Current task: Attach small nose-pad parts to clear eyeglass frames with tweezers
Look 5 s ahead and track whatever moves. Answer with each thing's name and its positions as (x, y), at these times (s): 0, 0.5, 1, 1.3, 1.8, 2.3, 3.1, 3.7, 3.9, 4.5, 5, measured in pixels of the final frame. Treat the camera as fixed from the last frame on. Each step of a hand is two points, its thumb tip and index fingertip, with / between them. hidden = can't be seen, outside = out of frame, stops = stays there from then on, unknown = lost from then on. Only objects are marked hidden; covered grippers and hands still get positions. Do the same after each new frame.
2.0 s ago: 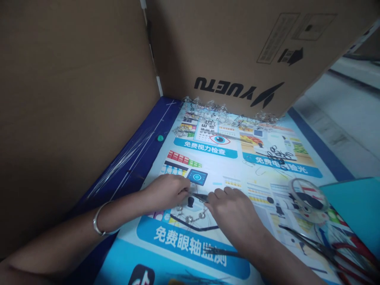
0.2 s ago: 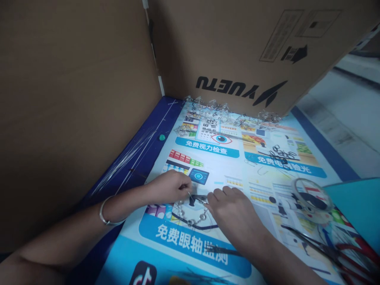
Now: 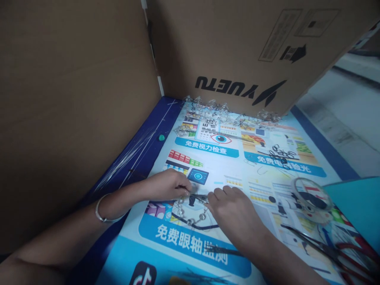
left hand: (188, 192)/(191, 198) (189, 190)/(190, 192) (189, 189)/(185, 192) (188, 188)/(183, 191) (188, 188)/(188, 191) (189, 190)/(188, 191) (188, 200)/(190, 203) (184, 204)/(186, 211) (184, 202)/(184, 212) (191, 193)/(190, 197) (187, 203)/(186, 206)

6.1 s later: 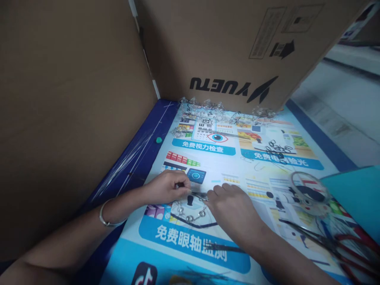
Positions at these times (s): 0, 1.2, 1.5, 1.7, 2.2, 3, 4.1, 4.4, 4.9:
left hand: (189, 190)/(187, 193) (186, 182)/(190, 184) (186, 179)/(187, 184) (185, 179)/(186, 184) (186, 182)/(185, 185) (188, 186)/(188, 190) stops

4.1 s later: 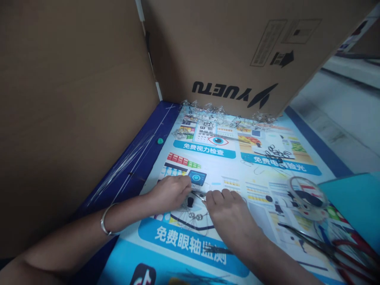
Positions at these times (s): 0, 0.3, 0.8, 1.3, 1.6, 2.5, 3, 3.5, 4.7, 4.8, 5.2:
right hand: (216, 202)/(212, 202) (209, 203)/(212, 205) (208, 203)/(213, 205) (208, 202)/(213, 203) (209, 199)/(212, 201) (211, 199)/(212, 202) (213, 199)/(211, 200) (210, 200)/(213, 202) stops

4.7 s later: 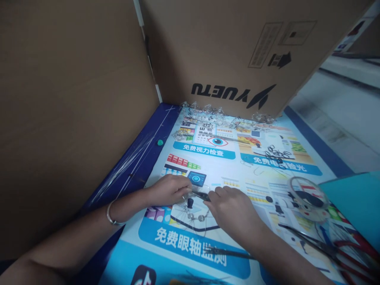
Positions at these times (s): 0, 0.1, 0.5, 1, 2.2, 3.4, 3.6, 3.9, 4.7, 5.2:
small metal pliers: (205, 196) (205, 197) (206, 198) (206, 200) (205, 200) (207, 201) (207, 202) (206, 202) (211, 203) (211, 204)
wire frame with clear beads: (194, 206) (193, 206) (194, 208) (193, 211) (196, 212) (199, 215) (200, 217) stops
left hand: (189, 189)/(190, 193) (189, 188)/(189, 193) (191, 191)/(191, 194) (191, 194)/(195, 195) (196, 194)/(194, 197) (195, 194)/(196, 196) (195, 194)/(196, 197) (197, 199)/(197, 201) (199, 205)/(198, 209) (203, 200)/(201, 205)
right hand: (209, 202)/(214, 204) (210, 203)/(215, 205) (210, 203)/(215, 206) (208, 203)/(215, 208) (211, 207)/(215, 210) (215, 207)/(219, 212) (217, 206)/(220, 212) (222, 208)/(220, 212) (226, 209)/(226, 215) (228, 209)/(227, 216)

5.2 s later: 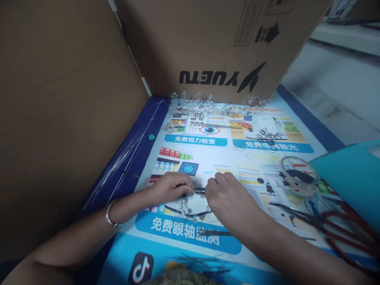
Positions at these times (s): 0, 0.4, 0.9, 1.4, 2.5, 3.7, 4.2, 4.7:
right hand: (218, 194)/(217, 200) (218, 194)/(217, 200) (217, 195)/(217, 200) (218, 194)/(218, 200) (218, 198)/(218, 202) (219, 202)/(220, 207) stops

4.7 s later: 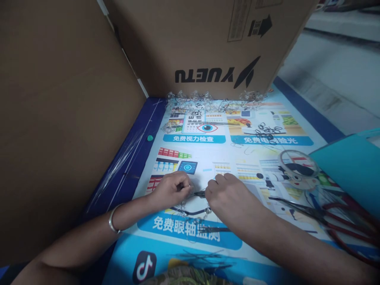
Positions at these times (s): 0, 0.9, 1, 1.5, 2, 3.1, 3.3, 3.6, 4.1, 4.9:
wire frame with clear beads: (194, 209) (191, 208) (191, 208) (191, 208) (191, 208) (189, 211) (189, 210) (189, 211) stops
left hand: (190, 187)/(186, 193) (183, 195)/(188, 194) (183, 197)/(187, 196) (190, 188)/(185, 192) (190, 185)/(183, 190) (189, 186)/(186, 190) (188, 186)/(185, 190) (187, 187)/(186, 191) stops
right hand: (219, 200)/(218, 204) (216, 196)/(216, 200) (216, 196)/(216, 200) (211, 196)/(214, 199) (210, 195)/(213, 197) (208, 197)/(211, 199) (207, 197)/(211, 199) (207, 197)/(211, 198) (203, 198)/(207, 199) (204, 201)/(208, 204)

